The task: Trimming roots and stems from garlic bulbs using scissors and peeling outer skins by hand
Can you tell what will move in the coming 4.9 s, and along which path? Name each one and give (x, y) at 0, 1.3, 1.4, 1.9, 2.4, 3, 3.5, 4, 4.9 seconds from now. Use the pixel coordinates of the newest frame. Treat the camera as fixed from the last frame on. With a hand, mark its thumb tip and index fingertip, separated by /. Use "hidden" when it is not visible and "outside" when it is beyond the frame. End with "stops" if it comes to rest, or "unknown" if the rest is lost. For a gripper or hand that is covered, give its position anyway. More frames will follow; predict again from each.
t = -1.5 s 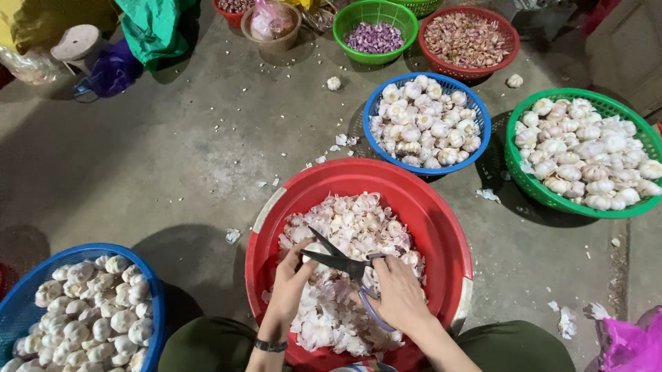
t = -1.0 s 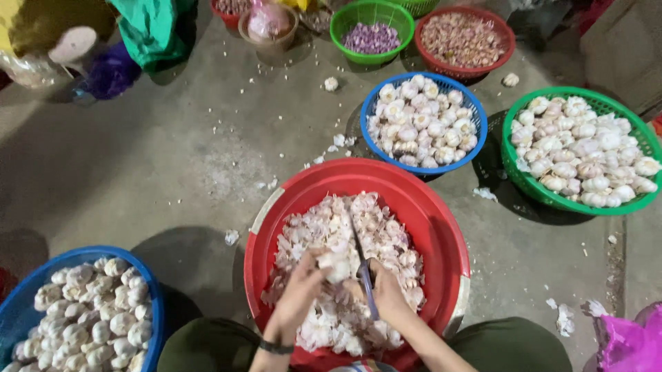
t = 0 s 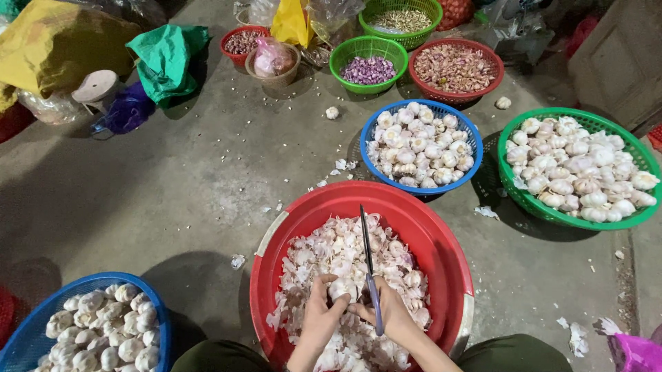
scissors with purple handles: (370, 273) (374, 270) (371, 271) (511, 198) (491, 219) (463, 222) (405, 245) (402, 246) (398, 248)
white garlic bulb: (342, 291) (356, 294) (340, 287) hidden hidden hidden hidden hidden hidden
left hand: (349, 296)/(340, 282) (355, 300)/(355, 274) (338, 291)/(336, 265) (188, 287)/(197, 277) (391, 283)/(393, 261) (364, 263)/(376, 258) (353, 253)/(356, 247) (362, 250)/(365, 254) (361, 267)/(369, 260)
right hand: (349, 304)/(367, 294) (362, 287)/(364, 286) (365, 286)/(367, 296) (474, 223)/(481, 235) (455, 236)/(463, 241) (435, 244)/(443, 245) (380, 273)/(396, 266) (378, 274)/(392, 268) (376, 284)/(386, 271)

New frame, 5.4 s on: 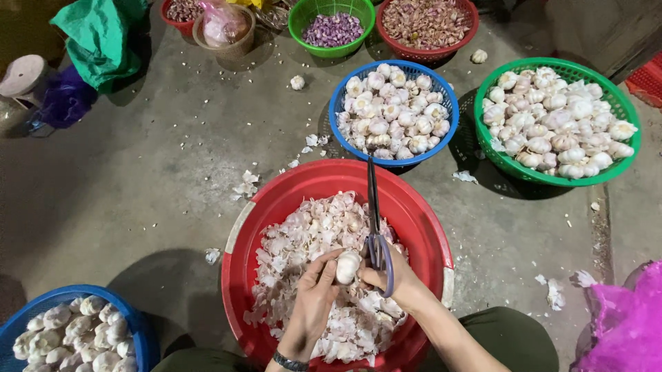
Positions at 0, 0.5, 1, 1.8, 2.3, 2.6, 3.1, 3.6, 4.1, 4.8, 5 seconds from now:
scissors with purple handles: (374, 229) (372, 232) (371, 232) (388, 229) (516, 194) (530, 207) (472, 217) (371, 235) (366, 240) (365, 243) (373, 237)
white garlic bulb: hidden hidden hidden hidden hidden hidden hidden (333, 260) (318, 272) (330, 266) (338, 272)
left hand: (333, 265)/(342, 254) (328, 264)/(344, 255) (342, 271)/(343, 255) (358, 268)/(346, 242) (377, 175)/(374, 169) (372, 231)/(380, 224) (385, 251)/(378, 258) (342, 264)/(329, 241) (309, 254)/(329, 267) (334, 271)/(345, 257) (339, 289)/(335, 250)
right hand: (355, 273)/(364, 260) (355, 266)/(364, 263) (362, 267)/(366, 256) (377, 256)/(376, 247) (462, 225)/(468, 219) (469, 235)/(472, 231) (428, 244)/(431, 239) (352, 268)/(363, 256) (345, 277)/(358, 268) (342, 278)/(360, 272) (350, 272)/(364, 260)

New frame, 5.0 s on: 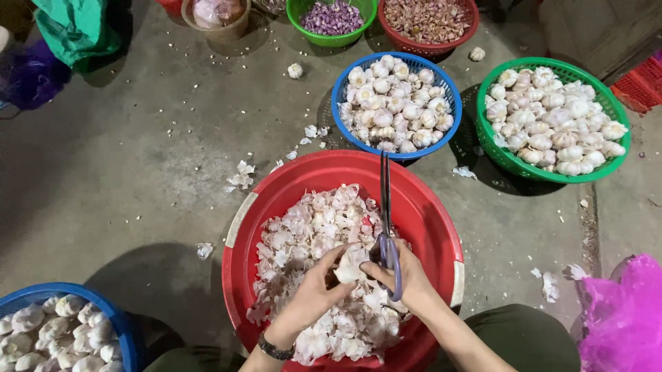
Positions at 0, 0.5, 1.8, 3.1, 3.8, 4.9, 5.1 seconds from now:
scissors with purple handles: (386, 229) (394, 229) (372, 243) (379, 234) (385, 232) stops
left hand: (357, 283)/(348, 243) (347, 275)/(348, 267) (340, 291)/(352, 255) (353, 283)/(363, 246) (350, 279)/(355, 243) (354, 272)/(353, 249) (356, 272)/(355, 252)
right hand: (362, 265)/(375, 253) (363, 272)/(372, 262) (359, 264)/(360, 264) (367, 250)/(363, 257) (365, 255)/(370, 256) (361, 271)/(368, 261) (367, 271)/(372, 262)

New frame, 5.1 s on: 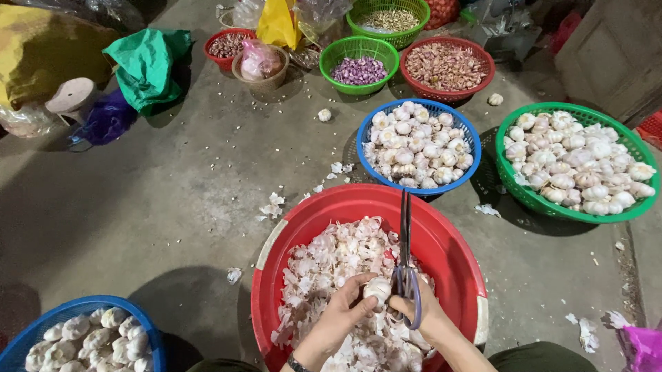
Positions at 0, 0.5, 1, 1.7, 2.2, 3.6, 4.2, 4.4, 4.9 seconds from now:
scissors with purple handles: (404, 260) (408, 258) (410, 257) (411, 256) (409, 255) (463, 236) (615, 234) (595, 229) (534, 228)
left hand: (377, 298)/(377, 279) (373, 298)/(375, 273) (376, 300)/(375, 270) (372, 297)/(381, 276) (373, 299)/(374, 271) (371, 285)/(382, 279) (396, 256)/(402, 251) (405, 275)/(403, 264) (371, 249)/(380, 268)
right hand: (389, 300)/(393, 292) (382, 295)/(387, 293) (383, 282)/(390, 281) (386, 290)/(394, 281) (381, 290)/(392, 279) (424, 267)/(428, 266) (536, 243)/(542, 240) (530, 239)/(525, 240) (485, 252)/(490, 246)

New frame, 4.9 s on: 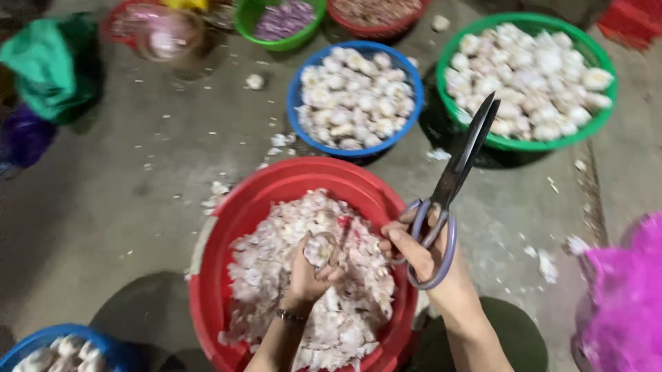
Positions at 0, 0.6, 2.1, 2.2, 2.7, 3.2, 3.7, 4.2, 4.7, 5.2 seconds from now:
scissors with purple handles: (445, 193) (312, 280) (315, 260) (318, 261) (339, 246) (318, 272) (338, 253) (324, 267) (310, 272) (333, 251)
purple-tinged garlic bulb: (320, 250) (241, 283) (305, 299) (304, 300) (283, 292) (304, 306) (314, 311) (298, 286) (299, 290) (290, 294)
left hand: (310, 232)/(322, 249) (254, 294)/(248, 250) (287, 297)/(298, 266) (283, 298)/(299, 266) (273, 305)/(287, 277) (291, 303)/(294, 300) (291, 313)/(301, 288) (282, 292)/(286, 278) (291, 289)/(293, 281) (273, 288)/(292, 271)
right hand: (394, 231)/(403, 220) (314, 309)/(339, 286) (307, 287)/(306, 275) (308, 287)/(310, 283) (321, 271)/(324, 259) (307, 291)/(310, 287) (319, 281)/(317, 284) (301, 297)/(316, 272) (293, 304)/(309, 284) (327, 274)/(328, 267)

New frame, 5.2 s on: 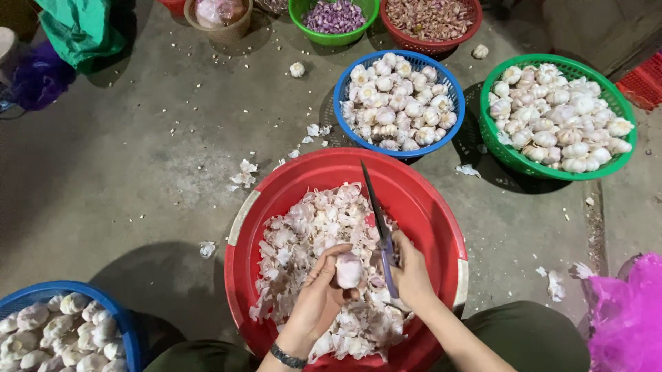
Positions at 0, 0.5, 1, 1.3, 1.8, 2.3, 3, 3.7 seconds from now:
scissors with purple handles: (385, 238) (428, 224) (438, 202) (444, 205) (437, 211) (450, 213) (462, 216) (431, 216)
left hand: (334, 262)/(350, 250) (160, 307)/(141, 289) (275, 272)/(271, 241) (330, 290)/(326, 249) (371, 291)/(367, 258) (388, 293)/(391, 278) (357, 241)/(356, 226) (378, 233)/(376, 240)
right hand: (376, 259)/(377, 253) (414, 242)/(422, 234) (426, 229)/(445, 223) (431, 228)/(457, 223) (423, 231)/(437, 221) (442, 239)/(461, 228) (454, 241)/(472, 228) (430, 242)/(442, 229)

